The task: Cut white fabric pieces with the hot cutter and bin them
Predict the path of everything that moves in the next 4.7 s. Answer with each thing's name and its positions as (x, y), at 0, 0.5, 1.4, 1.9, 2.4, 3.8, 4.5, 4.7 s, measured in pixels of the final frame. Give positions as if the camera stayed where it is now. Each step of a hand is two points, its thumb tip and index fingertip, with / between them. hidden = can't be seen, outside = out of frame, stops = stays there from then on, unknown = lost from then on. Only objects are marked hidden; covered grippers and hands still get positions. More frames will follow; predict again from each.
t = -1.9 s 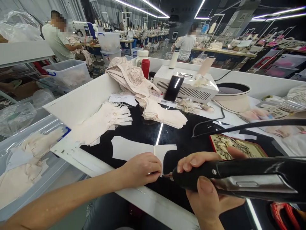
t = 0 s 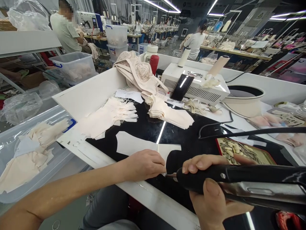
black handheld hot cutter: (245, 183) (244, 183) (251, 183) (251, 179) (249, 177) (279, 166) (269, 171) (273, 170)
white fabric piece: (146, 148) (145, 148) (145, 148) (145, 148) (144, 148) (141, 153) (139, 155) (139, 155)
left hand: (163, 170)/(164, 175) (161, 170)/(163, 175) (161, 171)/(164, 175) (160, 171)/(165, 175) (160, 172)/(164, 175) (164, 177)/(169, 179) (172, 167)/(175, 165) (173, 166)/(174, 166)
right hand: (206, 173)/(236, 158) (205, 172)/(238, 158) (211, 170)/(238, 153) (207, 169)/(233, 153) (201, 164)/(234, 151) (232, 151)/(274, 144) (229, 158)/(266, 149) (230, 157)/(267, 149)

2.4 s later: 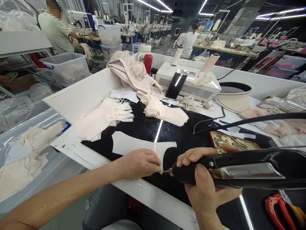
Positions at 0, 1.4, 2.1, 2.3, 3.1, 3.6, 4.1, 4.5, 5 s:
black handheld hot cutter: (239, 169) (269, 156) (265, 161) (269, 161) (269, 157) (261, 157) (260, 156) (261, 157) (273, 163)
white fabric piece: (142, 147) (138, 153) stops
left hand: (157, 170)/(162, 173) (162, 175)/(166, 176) (170, 164)/(172, 162) (170, 163)/(171, 163) (171, 163)/(171, 164) (171, 164)/(172, 164) (173, 165)/(175, 166) stops
right hand: (195, 159)/(224, 145) (223, 145)/(260, 136) (220, 152)/(253, 141) (221, 150)/(254, 141) (220, 147)/(256, 139) (219, 147)/(250, 140) (216, 146)/(250, 139) (219, 147)/(250, 139) (221, 151)/(255, 142)

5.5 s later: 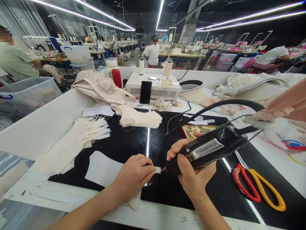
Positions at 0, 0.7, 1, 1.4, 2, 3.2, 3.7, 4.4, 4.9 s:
black handheld hot cutter: (205, 149) (201, 144) (204, 146) (202, 148) (202, 146) (201, 148) (195, 155) (204, 158) (208, 164)
left hand: (154, 171)/(157, 171) (149, 173)/(152, 175) (145, 173)/(151, 177) (145, 174)/(152, 177) (145, 176)/(152, 179) (145, 176)/(152, 179) (147, 176)/(152, 179) (146, 176)/(151, 179) (134, 180)/(145, 178)
right hand: (175, 150)/(194, 135) (173, 148)/(192, 133) (175, 147)/(193, 134) (175, 148)/(192, 134) (173, 147)/(190, 133) (173, 147)/(190, 134) (168, 156)/(184, 140) (175, 157)/(193, 140) (176, 163)/(197, 145)

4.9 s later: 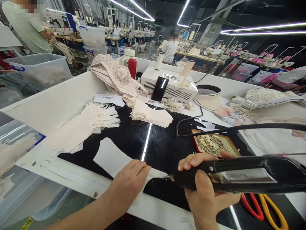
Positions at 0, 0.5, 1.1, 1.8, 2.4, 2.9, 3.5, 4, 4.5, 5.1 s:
black handheld hot cutter: (237, 174) (241, 182) (240, 193) (219, 165) (208, 156) (212, 169) (197, 162) (192, 158) (204, 167) (225, 186)
white fabric piece: (126, 164) (127, 164) (127, 167) (127, 166) (127, 166) (127, 164) (129, 165) stops
left hand: (138, 172)/(149, 172) (139, 173)/(148, 178) (156, 207)/(156, 179) (158, 208)/(156, 178) (155, 208)/(155, 180) (150, 202)/(150, 181) (150, 209)/(150, 182) (151, 210)/(150, 183) (129, 172)/(138, 170) (138, 171)/(142, 162)
right hand: (195, 166)/(223, 153) (195, 170)/(224, 159) (196, 179)/(226, 165) (182, 158)/(204, 146) (173, 153)/(194, 141) (172, 162)/(198, 149) (171, 156)/(191, 143) (167, 153)/(185, 142) (179, 158)/(202, 144) (199, 181)/(223, 163)

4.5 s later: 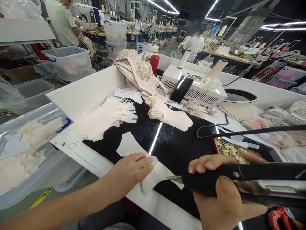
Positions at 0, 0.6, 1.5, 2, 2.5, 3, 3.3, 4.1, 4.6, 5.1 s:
black handheld hot cutter: (251, 184) (280, 213) (272, 212) (273, 213) (271, 211) (267, 204) (258, 192) (261, 194) (271, 208) (264, 195)
white fabric piece: (146, 164) (144, 162) (143, 165) (142, 164) (142, 162) (142, 161) (142, 160) (140, 163) (137, 167) (137, 168)
left hand: (144, 168)/(153, 168) (152, 169)/(156, 161) (148, 165)/(150, 172) (165, 189)/(169, 189) (162, 183)/(168, 184) (162, 182)/(168, 182) (160, 181)/(168, 182) (159, 188)/(167, 183) (153, 201)/(165, 189) (154, 202)/(165, 189)
right hand: (215, 167)/(246, 157) (242, 199)/(275, 185) (227, 196)/(262, 181) (226, 196)/(265, 181) (231, 200)/(265, 184) (237, 190)/(266, 177) (223, 176)/(255, 168) (213, 177)/(246, 169) (220, 187)/(255, 174) (209, 176)/(241, 167)

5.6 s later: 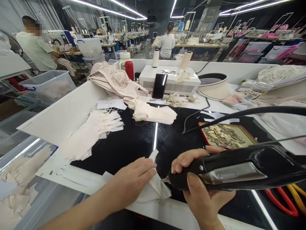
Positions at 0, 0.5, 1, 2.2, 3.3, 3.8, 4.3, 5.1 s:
black handheld hot cutter: (229, 169) (236, 174) (235, 173) (232, 166) (212, 150) (208, 145) (200, 139) (228, 135)
left hand: (144, 175)/(157, 174) (142, 164)/(152, 165) (137, 168)/(152, 168) (134, 178)/(158, 177) (140, 176)/(157, 179) (141, 176)/(158, 179) (140, 177)/(158, 179) (145, 171)/(155, 171)
right hand: (185, 167)/(209, 151) (182, 169)/(211, 150) (181, 167)/(210, 149) (185, 161)/(208, 148) (173, 149)/(194, 138) (172, 146)/(192, 134) (169, 142)/(187, 131) (189, 143)/(205, 133)

